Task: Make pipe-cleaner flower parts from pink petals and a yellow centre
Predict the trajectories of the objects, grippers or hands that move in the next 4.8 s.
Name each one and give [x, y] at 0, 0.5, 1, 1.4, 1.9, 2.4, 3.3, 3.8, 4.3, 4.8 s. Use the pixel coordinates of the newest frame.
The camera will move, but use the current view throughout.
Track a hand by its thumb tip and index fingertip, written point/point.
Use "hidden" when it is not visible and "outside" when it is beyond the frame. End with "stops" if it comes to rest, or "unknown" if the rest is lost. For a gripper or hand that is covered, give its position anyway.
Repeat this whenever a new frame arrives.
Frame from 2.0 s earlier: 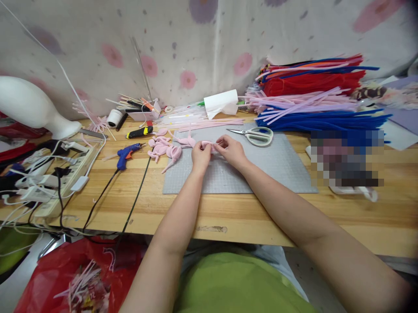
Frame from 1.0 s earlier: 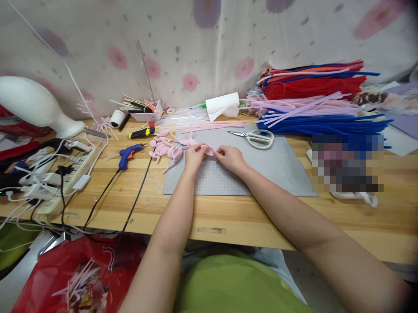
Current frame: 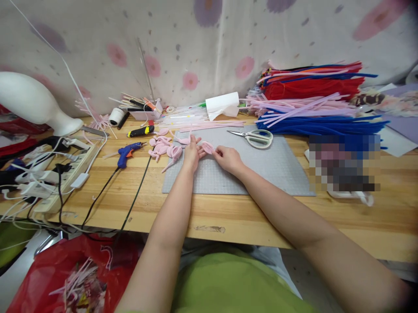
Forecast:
pink pipe-cleaner petal: [207, 148] [205, 149] [208, 153] [208, 149] [203, 147] [201, 146] [201, 146] [201, 145] [201, 141] [220, 142]
left hand: [201, 136]/[207, 140] [200, 138]/[205, 143] [205, 139]/[207, 142] [205, 140]/[205, 142] [209, 145]/[208, 150] [212, 143]/[209, 148] [211, 142]/[206, 148] [212, 142]/[208, 147] [214, 142]/[213, 145] [226, 152]/[224, 152]
right hand: [213, 153]/[215, 156] [209, 155]/[210, 159] [212, 148]/[209, 156] [211, 152]/[211, 154] [211, 150]/[211, 149] [210, 148]/[211, 148] [212, 150]/[212, 150] [212, 148]/[212, 150] [214, 147]/[212, 151] [217, 142]/[221, 149]

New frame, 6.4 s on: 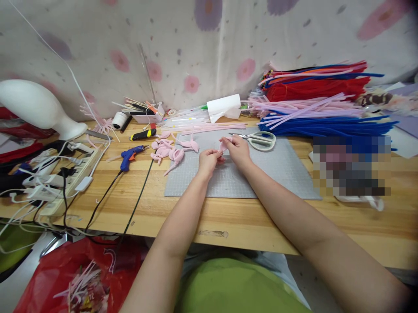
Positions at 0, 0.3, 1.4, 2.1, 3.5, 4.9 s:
pink pipe-cleaner petal: [224, 145] [225, 144] [226, 140] [232, 137] [226, 143] [224, 141]
pink pipe-cleaner petal: hidden hidden [199, 129] [215, 143] [217, 140] [212, 141]
left hand: [224, 150]/[221, 154] [224, 151]/[222, 154] [202, 131]/[203, 135] [226, 143]/[225, 146] [227, 144]/[225, 150] [225, 149]/[224, 153]
right hand: [222, 137]/[220, 142] [227, 134]/[223, 142] [224, 138]/[223, 143] [228, 133]/[227, 139] [224, 136]/[227, 137] [218, 143]/[219, 143]

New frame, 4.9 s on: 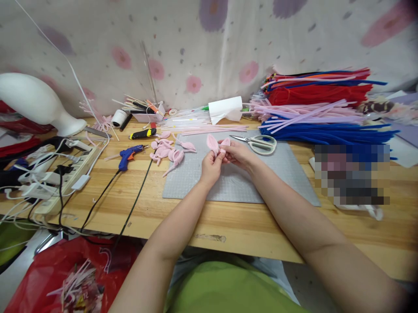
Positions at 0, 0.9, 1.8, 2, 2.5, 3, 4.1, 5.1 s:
pink pipe-cleaner petal: [225, 143] [227, 146] [239, 141] [239, 141] [237, 142] [231, 143] [224, 143] [214, 140]
pink pipe-cleaner petal: [212, 143] [216, 143] [213, 152] [212, 149] [214, 145] [212, 140] [210, 142] [202, 143]
left hand: [225, 152]/[224, 156] [228, 152]/[225, 154] [206, 152]/[215, 143] [208, 148]/[216, 145] [214, 148]/[217, 149] [216, 147]/[222, 152] [222, 152]/[226, 158] [214, 148]/[219, 155]
right hand: [219, 146]/[220, 146] [228, 135]/[228, 146] [233, 136]/[233, 140] [234, 137]/[233, 141] [232, 138]/[231, 141] [227, 142]/[225, 144] [234, 131]/[224, 143] [229, 136]/[232, 139]

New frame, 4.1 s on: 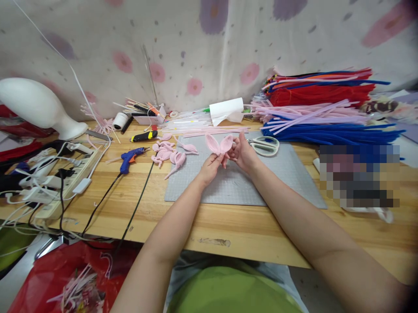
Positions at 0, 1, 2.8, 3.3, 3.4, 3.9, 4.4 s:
pink pipe-cleaner petal: [226, 144] [216, 142] [214, 146] [229, 150] [229, 151] [230, 146] [238, 152]
pink pipe-cleaner petal: [212, 143] [203, 145] [205, 145] [215, 148] [215, 149] [221, 144] [225, 150]
left hand: [225, 153]/[228, 159] [217, 150]/[221, 157] [216, 153]/[219, 156] [223, 160]/[220, 166] [225, 161]/[222, 168] [223, 153]/[222, 155] [187, 149]/[184, 143]
right hand: [236, 132]/[226, 144] [231, 138]/[234, 140] [236, 154]/[234, 154] [217, 149]/[225, 157] [217, 150]/[224, 158] [219, 148]/[228, 151] [232, 143]/[238, 147]

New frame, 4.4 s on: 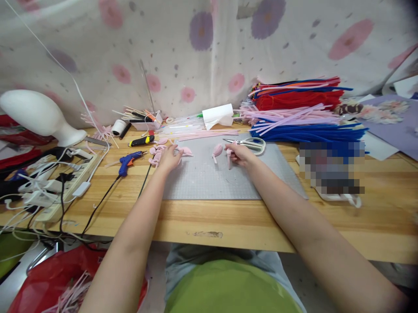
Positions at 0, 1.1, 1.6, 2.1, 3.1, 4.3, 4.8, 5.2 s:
pink pipe-cleaner petal: [229, 152] [208, 152] [216, 155] [211, 155] [200, 157] stops
pink pipe-cleaner petal: [217, 151] [202, 147] [204, 147] [190, 148] stops
pink pipe-cleaner petal: [178, 159] [196, 155] [190, 155] [180, 154] [178, 156] stops
left hand: [182, 151]/[180, 146] [187, 150]/[184, 144] [211, 160]/[215, 150] [217, 159]/[219, 153] [196, 155]/[199, 152] stops
right hand: [224, 145]/[228, 148] [213, 161]/[210, 146] [222, 154]/[220, 150] [230, 149]/[230, 151] [326, 160]/[319, 157] [244, 153]/[237, 154] [251, 140]/[265, 124] [255, 131]/[257, 123]

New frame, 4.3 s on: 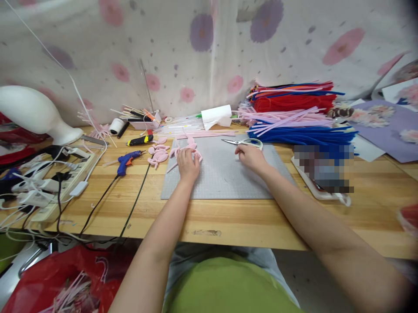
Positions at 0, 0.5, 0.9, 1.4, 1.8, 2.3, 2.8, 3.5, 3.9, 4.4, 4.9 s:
bunch of yellow and mixed-colour pipe cleaners: hidden hidden hidden hidden hidden [286, 84] [286, 84] [289, 89] [263, 92] [270, 95] [269, 94]
left hand: [197, 155]/[196, 153] [197, 155]/[197, 153] [197, 156]/[197, 154] [194, 146]/[194, 142] [198, 149]/[200, 146] [193, 138]/[195, 133] [199, 137]/[202, 133] [200, 136]/[205, 133] [227, 128]/[229, 124] [239, 115]/[240, 118] [240, 119]/[240, 122]
right hand: [241, 153]/[235, 154] [249, 141]/[262, 126] [252, 132]/[255, 125] [253, 127]/[249, 126] [255, 130]/[252, 126] [257, 112]/[261, 98] [262, 121]/[266, 114] [258, 109]/[255, 108] [240, 118]/[236, 117] [246, 121]/[243, 112] [246, 123]/[242, 115]

